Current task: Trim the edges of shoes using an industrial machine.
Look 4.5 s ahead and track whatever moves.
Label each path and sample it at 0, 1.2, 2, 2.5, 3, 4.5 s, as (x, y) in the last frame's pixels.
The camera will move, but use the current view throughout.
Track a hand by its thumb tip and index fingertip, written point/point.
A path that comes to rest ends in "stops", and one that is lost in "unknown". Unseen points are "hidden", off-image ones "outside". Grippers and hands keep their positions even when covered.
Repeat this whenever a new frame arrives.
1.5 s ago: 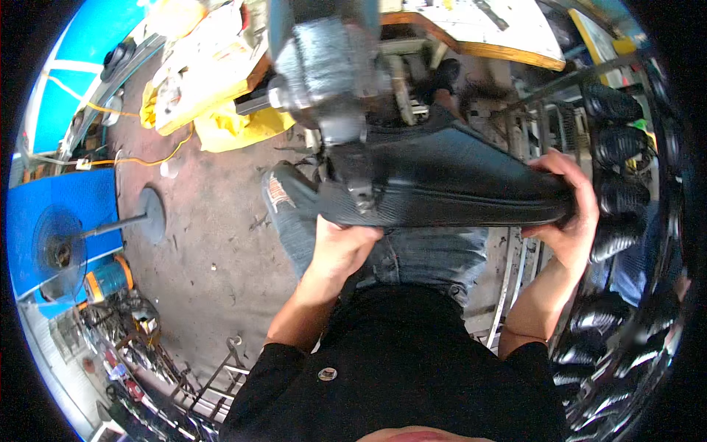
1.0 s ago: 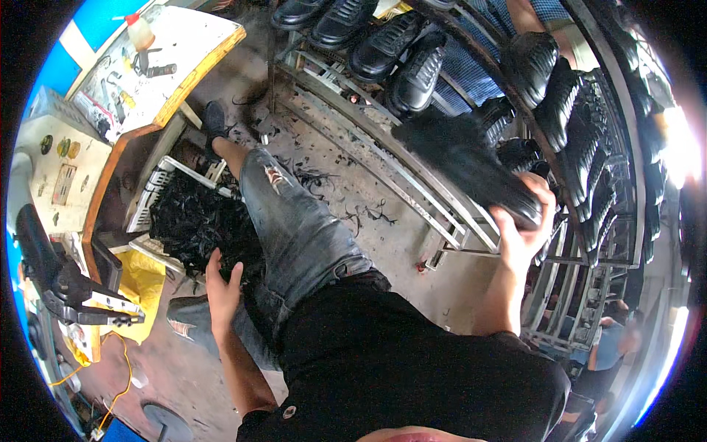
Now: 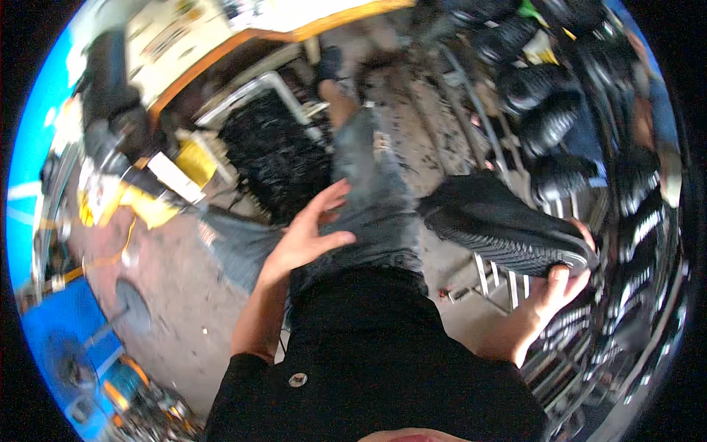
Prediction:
black leather shoe: (503, 224) (226, 194) (232, 206) (283, 185) (298, 156) (263, 189)
left hand: (354, 241)/(342, 183) (186, 273)/(154, 228) (243, 232)/(214, 191) (253, 238)/(214, 195) (229, 241)/(208, 197) (268, 249)/(219, 202)
right hand: (560, 268)/(576, 225) (312, 185)/(318, 99) (257, 224)/(223, 161) (325, 214)/(312, 145) (385, 148)/(366, 70) (300, 229)/(288, 148)

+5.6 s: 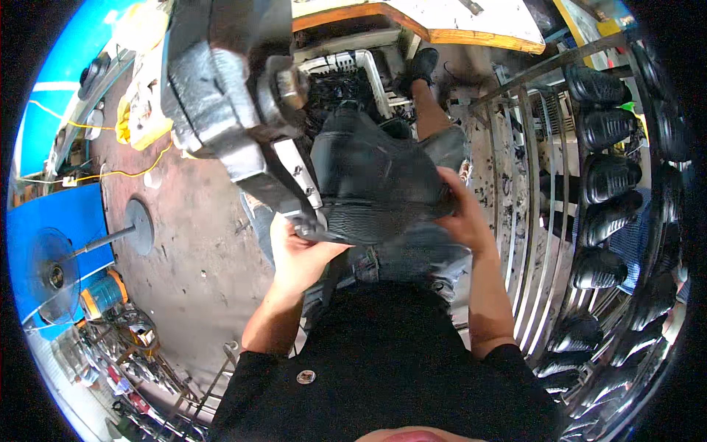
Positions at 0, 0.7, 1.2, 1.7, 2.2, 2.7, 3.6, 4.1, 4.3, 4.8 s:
black leather shoe: (376, 179) (437, 182) (587, 353) (587, 301) (593, 297) stops
black leather shoe: (576, 334) (576, 334) (576, 334) (576, 334) (576, 334) (580, 332) (465, 217) (436, 175) (417, 168) (319, 172)
left hand: (353, 241)/(333, 202) (329, 213)/(328, 194) (381, 204)/(381, 178) (365, 218)/(363, 193) (392, 219)/(396, 193) (410, 224)/(418, 197) (392, 259)/(373, 166) (355, 252)/(295, 160) (310, 240)/(261, 168) (245, 234)/(209, 183)
right hand: (425, 223)/(432, 169) (501, 261)/(525, 153) (555, 373)/(579, 374) (546, 318)/(570, 305) (550, 325)/(586, 322) (564, 347)/(579, 354) (560, 274)/(560, 224) (539, 207)/(549, 148) (521, 206)/(542, 125) (403, 197)/(426, 117)

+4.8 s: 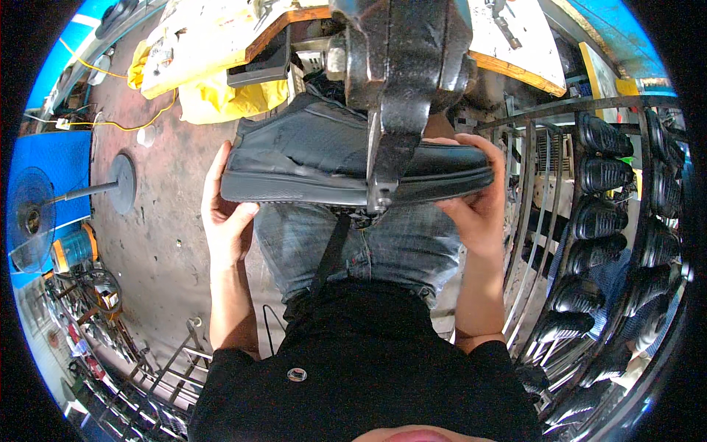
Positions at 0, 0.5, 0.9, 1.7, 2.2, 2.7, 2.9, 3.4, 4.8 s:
black leather shoe: (348, 160) (342, 164) (353, 180) (378, 177) (442, 169) (445, 175) (391, 176) (340, 172) (392, 179)
left hand: (259, 207)/(226, 147) (293, 209)/(227, 139) (349, 217)/(344, 159) (376, 224)/(369, 159) (366, 212)/(356, 155) (311, 198)/(314, 158) (264, 202)/(266, 174) (328, 231)/(272, 142) (374, 236)/(345, 163)
right hand: (432, 201)/(465, 134) (378, 207)/(402, 140) (365, 211)/(381, 148) (375, 167)/(364, 133) (483, 199)/(516, 131) (517, 236)/(573, 137) (480, 230)/(524, 129) (373, 231)/(396, 133) (412, 223)/(429, 170)

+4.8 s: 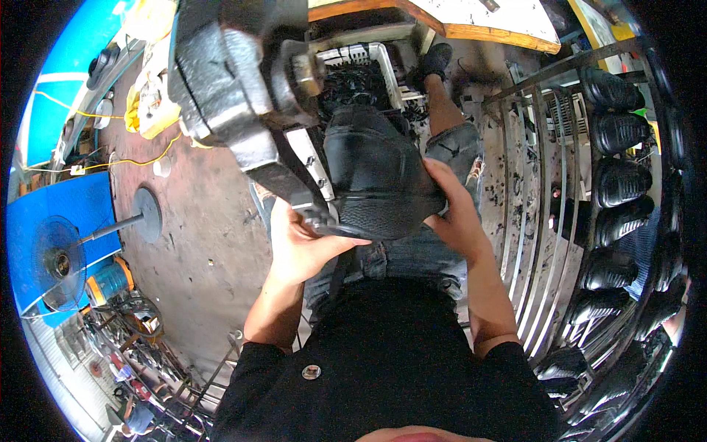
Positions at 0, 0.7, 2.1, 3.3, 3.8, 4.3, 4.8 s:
black leather shoe: (378, 177) (318, 189) (444, 241) (247, 212) (352, 203) (305, 190) (274, 233)
left hand: (367, 239)/(323, 171) (279, 246)/(293, 189) (306, 212)/(295, 182) (295, 211)/(268, 171) (357, 221)/(336, 141) (321, 216)/(299, 161) (335, 231)/(310, 171)
right hand: (417, 216)/(422, 160) (474, 208)/(458, 126) (452, 236)/(465, 155) (336, 214)/(333, 154) (387, 222)/(421, 158) (360, 217)/(385, 146) (351, 227)/(350, 163)

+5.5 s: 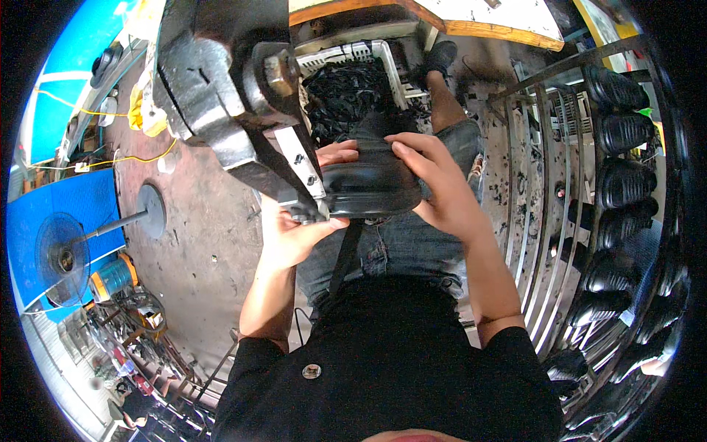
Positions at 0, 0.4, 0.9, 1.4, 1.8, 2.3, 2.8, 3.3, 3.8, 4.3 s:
black leather shoe: (370, 175) (377, 174) (418, 163) (471, 210) (542, 353) (577, 347) (582, 343) stops
black leather shoe: (567, 366) (567, 366) (567, 366) (567, 366) (567, 366) (567, 366) (570, 406) (450, 195) (457, 174) (330, 172)
left hand: (355, 227)/(341, 157) (361, 223)/(354, 154) (357, 217)/(337, 148) (360, 201)/(383, 198) (496, 340)/(518, 304) (556, 351)/(558, 337) (499, 307)/(522, 291) (380, 232)/(350, 156) (363, 242)/(317, 175) (267, 234)/(226, 175)
right hand: (408, 194)/(394, 144) (424, 200)/(403, 147) (493, 195)/(435, 148) (458, 249)/(438, 228) (551, 375)/(565, 380) (532, 369)/(555, 375) (567, 425)/(583, 428) (538, 257)/(548, 209) (582, 217)/(598, 158) (466, 211)/(489, 129)

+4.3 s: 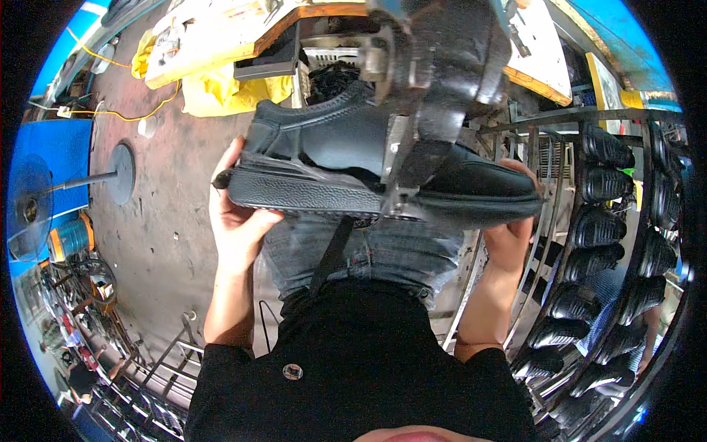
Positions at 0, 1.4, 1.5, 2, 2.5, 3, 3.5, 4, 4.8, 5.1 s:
black leather shoe: (370, 166) (389, 183) (404, 181) (438, 174) (348, 174) (377, 186) (381, 182) (392, 180) (439, 190) (464, 239)
left hand: (282, 217)/(240, 145) (370, 228)/(358, 155) (370, 221)/(359, 149) (330, 205)/(322, 153) (228, 198)/(229, 169) (351, 225)/(357, 134) (362, 241)/(337, 171) (372, 240)/(361, 190) (263, 210)/(319, 175) (397, 269)/(404, 212)
right hand: (483, 224)/(505, 160) (387, 227)/(404, 159) (413, 224)/(431, 158) (503, 227)/(535, 145) (433, 234)/(465, 134) (383, 227)/(408, 146) (395, 232)/(425, 175) (417, 229)/(440, 174) (505, 251)/(547, 176) (600, 259)/(592, 193)

